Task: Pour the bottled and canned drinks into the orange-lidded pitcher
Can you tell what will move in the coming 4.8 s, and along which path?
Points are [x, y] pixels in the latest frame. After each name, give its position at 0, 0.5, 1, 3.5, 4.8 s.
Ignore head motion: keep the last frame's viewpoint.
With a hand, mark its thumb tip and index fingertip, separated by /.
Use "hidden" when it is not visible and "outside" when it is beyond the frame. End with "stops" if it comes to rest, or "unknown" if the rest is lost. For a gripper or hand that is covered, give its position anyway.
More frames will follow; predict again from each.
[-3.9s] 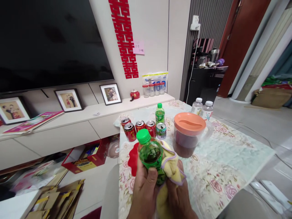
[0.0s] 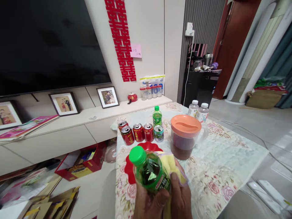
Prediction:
green tea bottle with green cap: [150, 172] [147, 172] [144, 171] [171, 202] [131, 194]
yellow cloth with purple trim: [172, 170] [178, 180] [169, 174] [196, 205] [163, 185]
right hand: [174, 173]/[171, 159] [177, 192]/[181, 168] [167, 189]/[169, 172] [190, 180]/[189, 168] [154, 163]/[147, 159]

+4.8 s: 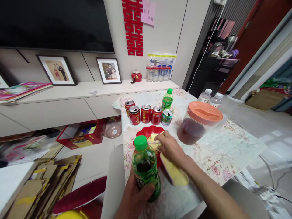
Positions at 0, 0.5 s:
green tea bottle with green cap: [146, 169] [137, 169]
yellow cloth with purple trim: [170, 163] [202, 147]
left hand: [152, 180]/[147, 160] [143, 180]/[143, 165]
right hand: [162, 144]/[155, 140] [204, 131]/[208, 118]

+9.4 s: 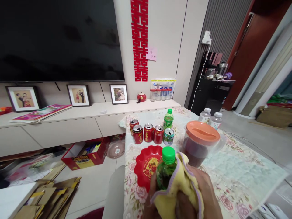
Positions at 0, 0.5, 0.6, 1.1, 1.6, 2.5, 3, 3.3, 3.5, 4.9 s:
green tea bottle with green cap: hidden [161, 169] [160, 165] [158, 151] [163, 147] [169, 141] [161, 133] [160, 143] [158, 137] [156, 137]
yellow cloth with purple trim: [179, 189] [180, 194] [177, 189] [167, 172] [164, 170] [184, 158] [168, 147] [178, 148] [174, 154] [188, 179]
right hand: [180, 190]/[183, 167] [176, 190]/[176, 172] unknown

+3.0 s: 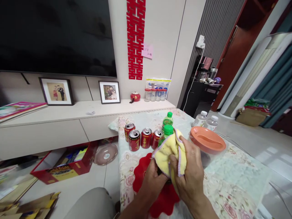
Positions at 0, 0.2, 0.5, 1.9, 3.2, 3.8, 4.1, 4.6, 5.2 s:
green tea bottle with green cap: [165, 141] [165, 155] [164, 149] [161, 147] hidden [202, 122] [195, 120] [193, 121] [190, 120]
yellow cloth with purple trim: [171, 155] [181, 156] [176, 162] [189, 186] stops
left hand: [174, 168]/[167, 151] [173, 169]/[164, 146] [170, 166]/[162, 141] [165, 159]/[159, 142] [169, 160]/[166, 152] [166, 158]/[165, 153] stops
right hand: [173, 154]/[180, 137] [181, 138]/[179, 130] [176, 147]/[175, 136] [196, 192]/[189, 173] unknown

